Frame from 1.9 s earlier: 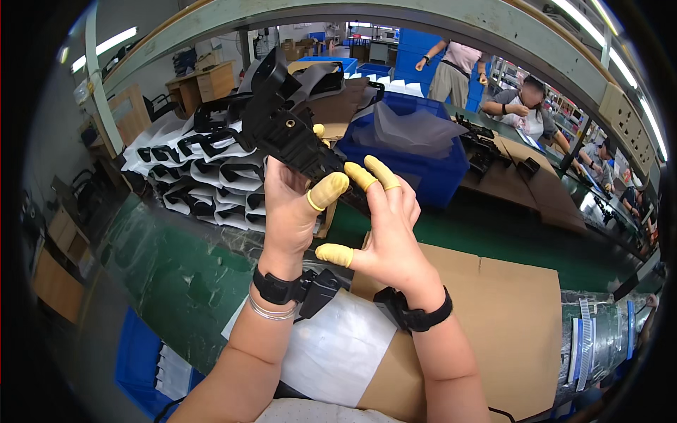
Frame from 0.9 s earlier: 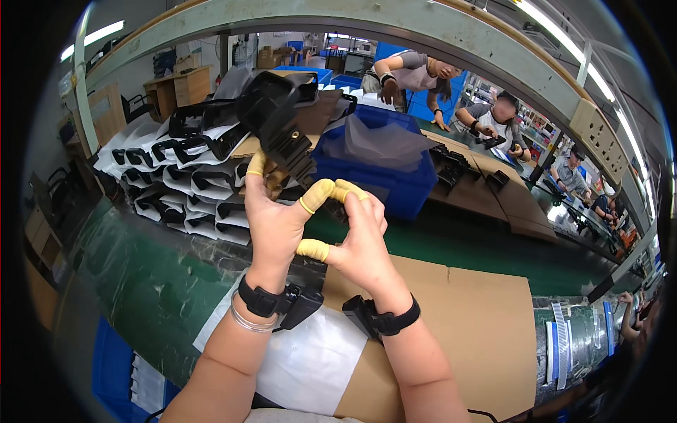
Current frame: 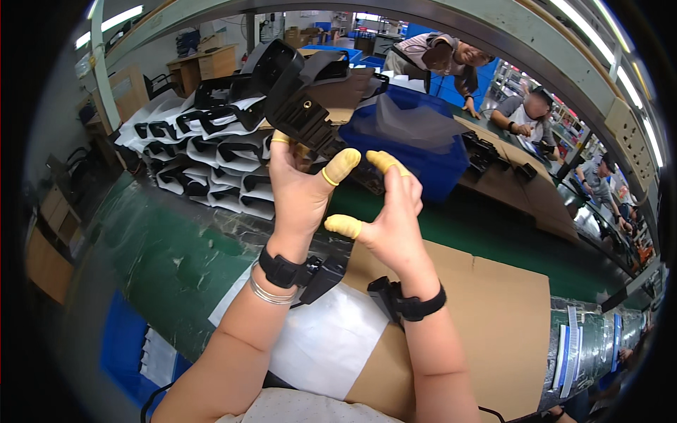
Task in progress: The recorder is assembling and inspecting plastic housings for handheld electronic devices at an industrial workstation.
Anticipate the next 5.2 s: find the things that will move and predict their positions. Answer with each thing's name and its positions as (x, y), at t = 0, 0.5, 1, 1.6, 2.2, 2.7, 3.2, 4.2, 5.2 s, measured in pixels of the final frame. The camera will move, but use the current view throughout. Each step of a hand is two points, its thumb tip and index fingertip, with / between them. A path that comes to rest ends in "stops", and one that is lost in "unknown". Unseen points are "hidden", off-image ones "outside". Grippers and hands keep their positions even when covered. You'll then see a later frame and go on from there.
black plastic device housing: (317, 132) (302, 134) (299, 147) (310, 161) (317, 164) (334, 166) (341, 168) (316, 160) (304, 160)
left hand: (358, 154)/(315, 118) (306, 145)/(307, 109) (260, 148)/(313, 108) (239, 176)/(344, 125) (242, 172)/(350, 136) (269, 175)/(360, 137) (302, 171)/(360, 148) (259, 144)/(345, 130) (237, 147)/(337, 126)
right hand: (322, 230)/(374, 161) (340, 217)/(375, 161) (407, 192)/(375, 163) (404, 190)/(365, 174) (399, 190)/(364, 178) (391, 185)/(368, 169) (383, 188)/(373, 169) (364, 192)/(359, 172) (344, 266)/(351, 171)

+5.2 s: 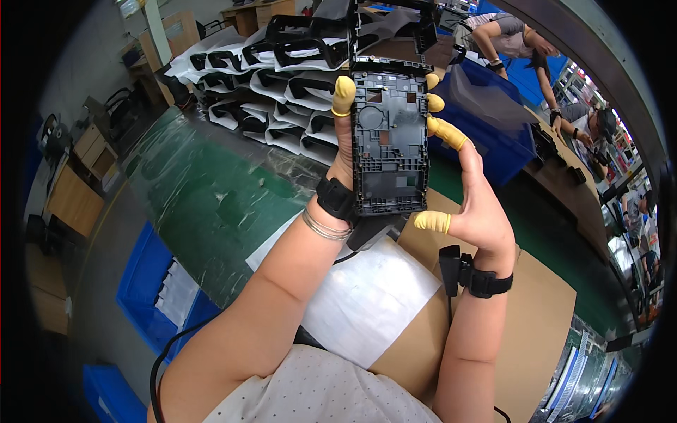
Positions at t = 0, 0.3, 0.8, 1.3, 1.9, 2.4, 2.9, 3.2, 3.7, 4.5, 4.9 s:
black plastic device housing: (389, 109) (391, 109) (448, 85) (446, 234) (537, 351) (535, 357) stops
black plastic device housing: hidden hidden hidden hidden hidden hidden (312, 30) (312, 30) (306, 33) (439, 204) (389, 307)
white foam wrapping sleeve: (365, 296) (365, 296) (365, 296) (365, 296) (365, 296) (365, 296) (365, 296) (365, 296) (365, 296) (319, 269) (313, 232)
left hand: (324, 79)/(431, 82) (325, 82)/(432, 83) (386, 81)/(481, 49) (394, 327)/(487, 181) (296, 343)/(329, 304) (300, 319)/(320, 291) (296, 316)/(319, 294) (280, 308)/(301, 288) (280, 301)/(300, 281) (277, 261)/(295, 243) (363, 287)/(385, 284)
right hand: (413, 227)/(438, 130) (415, 231)/(440, 129) (446, 229)/(488, 107) (413, 334)/(497, 262) (543, 369)/(525, 356) (532, 386)/(551, 377) (354, 73)/(352, 30) (326, 47)/(346, 24) (342, 23)/(296, 20) (551, 353)/(578, 186) (504, 324)/(464, 213)

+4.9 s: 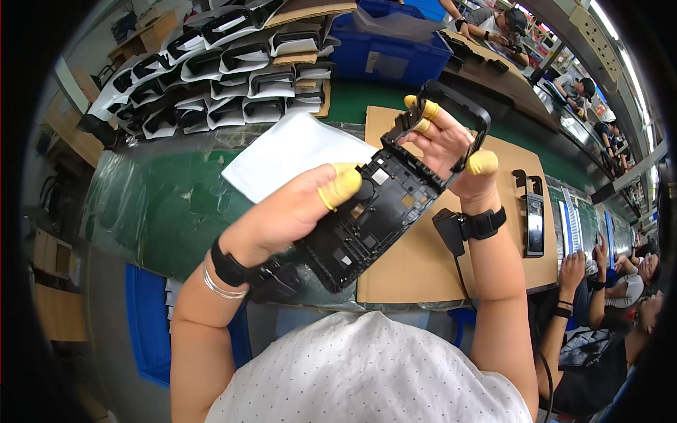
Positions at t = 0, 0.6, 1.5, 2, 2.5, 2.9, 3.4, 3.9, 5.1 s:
black plastic device housing: (389, 196) (288, 148) (302, 163) (296, 150) (313, 174) (320, 180) (322, 187) (323, 178) (307, 156)
white foam wrapping sleeve: (296, 159) (332, 165) (264, 195) (275, 213) (308, 218) stops
left hand: (364, 176)/(375, 180) (287, 151)/(287, 121) (247, 150)/(331, 134) (227, 114)/(321, 108) (258, 159)/(346, 146) (267, 173)/(350, 152) (270, 167)/(349, 159) (267, 150)/(352, 145) (243, 127)/(322, 119)
right hand: (488, 153)/(411, 99) (347, 193)/(344, 158) (388, 207)/(386, 186) (365, 248)/(339, 216) (366, 189)/(353, 187) (354, 197)/(346, 194) (352, 205)/(344, 204) (357, 185)/(343, 187) (379, 181)/(378, 143)

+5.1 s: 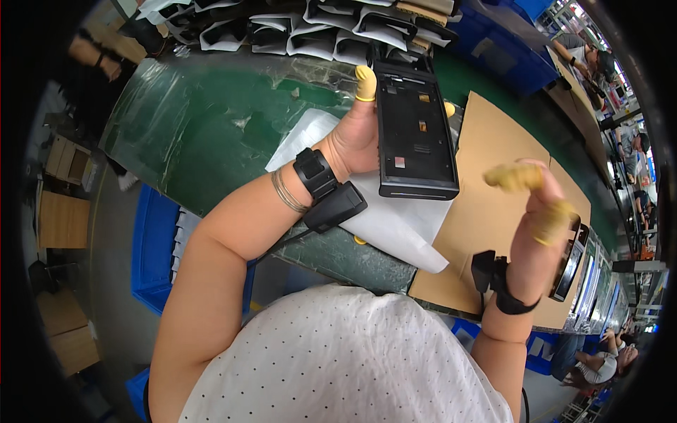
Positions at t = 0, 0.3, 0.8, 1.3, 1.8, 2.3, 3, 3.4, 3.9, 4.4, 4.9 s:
black plastic device housing: (571, 262) (571, 262) (572, 247) (520, 212) (504, 219) (517, 203) (535, 177) (536, 174) (531, 172) stops
black plastic device housing: (414, 122) (426, 126) (390, 122) (450, 169) (422, 176) stops
left hand: (354, 60)/(444, 89) (378, 63)/(448, 98) (354, 68)/(429, 98) (444, 109)/(476, 138) (412, 117)/(449, 158) (400, 105)/(454, 154) (410, 108)/(457, 158) (403, 107)/(454, 154) stops
right hand: (515, 201)/(516, 155) (459, 196)/(484, 137) (561, 260)/(585, 258) (510, 223)/(549, 201) (528, 219)/(519, 221) (544, 184)/(531, 192) (554, 168)/(543, 174) (555, 167)/(543, 171) (552, 167)/(538, 171) stops

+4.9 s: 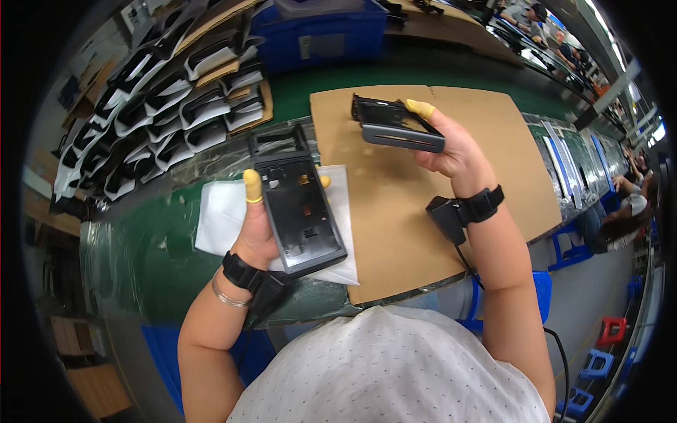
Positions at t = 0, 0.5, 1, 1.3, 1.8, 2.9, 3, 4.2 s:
black plastic device housing: (397, 123) (397, 118) (480, 139) (498, 152) stops
black plastic device housing: (296, 203) (294, 204) (292, 207) (296, 196) (286, 178) (293, 157) (293, 157) (328, 224)
white foam wrapping sleeve: (275, 222) (275, 222) (275, 222) (275, 222) (275, 222) (288, 233) (288, 233) (240, 190)
left hand: (238, 169)/(315, 169) (237, 169)/(311, 168) (232, 174)/(310, 171) (232, 164)/(311, 155) (218, 153)/(292, 139) (229, 141)/(292, 129) (228, 141)/(292, 129) (269, 190)/(366, 194)
right hand: (414, 98)/(404, 112) (412, 97)/(409, 115) (500, 122)/(494, 129) (509, 143)/(509, 145) (353, 224)/(355, 205) (347, 252)/(338, 232) (347, 251)/(338, 232) (373, 194)/(297, 149)

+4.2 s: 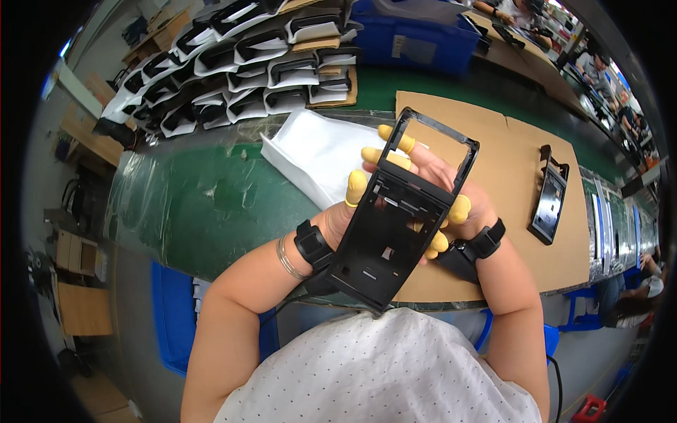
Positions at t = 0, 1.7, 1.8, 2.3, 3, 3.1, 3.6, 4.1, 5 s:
black plastic device housing: (400, 217) (388, 130) (367, 116) (357, 112) (351, 142) (351, 143) (353, 147) (353, 146) (370, 90)
white foam wrapping sleeve: (323, 159) (359, 196) (347, 192) (312, 195) stops
left hand: (354, 168)/(440, 200) (362, 61)/(402, 79) (335, 36)/(372, 52) (328, 92)/(391, 89) (313, 125)/(382, 139) (313, 124)/(384, 139) (314, 123)/(380, 141) (319, 127)/(384, 141) (382, 179)/(384, 155)
right hand: (458, 199)/(384, 138) (389, 244)/(383, 233) (375, 242)/(365, 231) (354, 267)/(351, 262) (340, 274)/(338, 270) (341, 276)/(337, 271) (336, 285)/(330, 278) (344, 287)/(339, 281) (207, 177)/(207, 173)

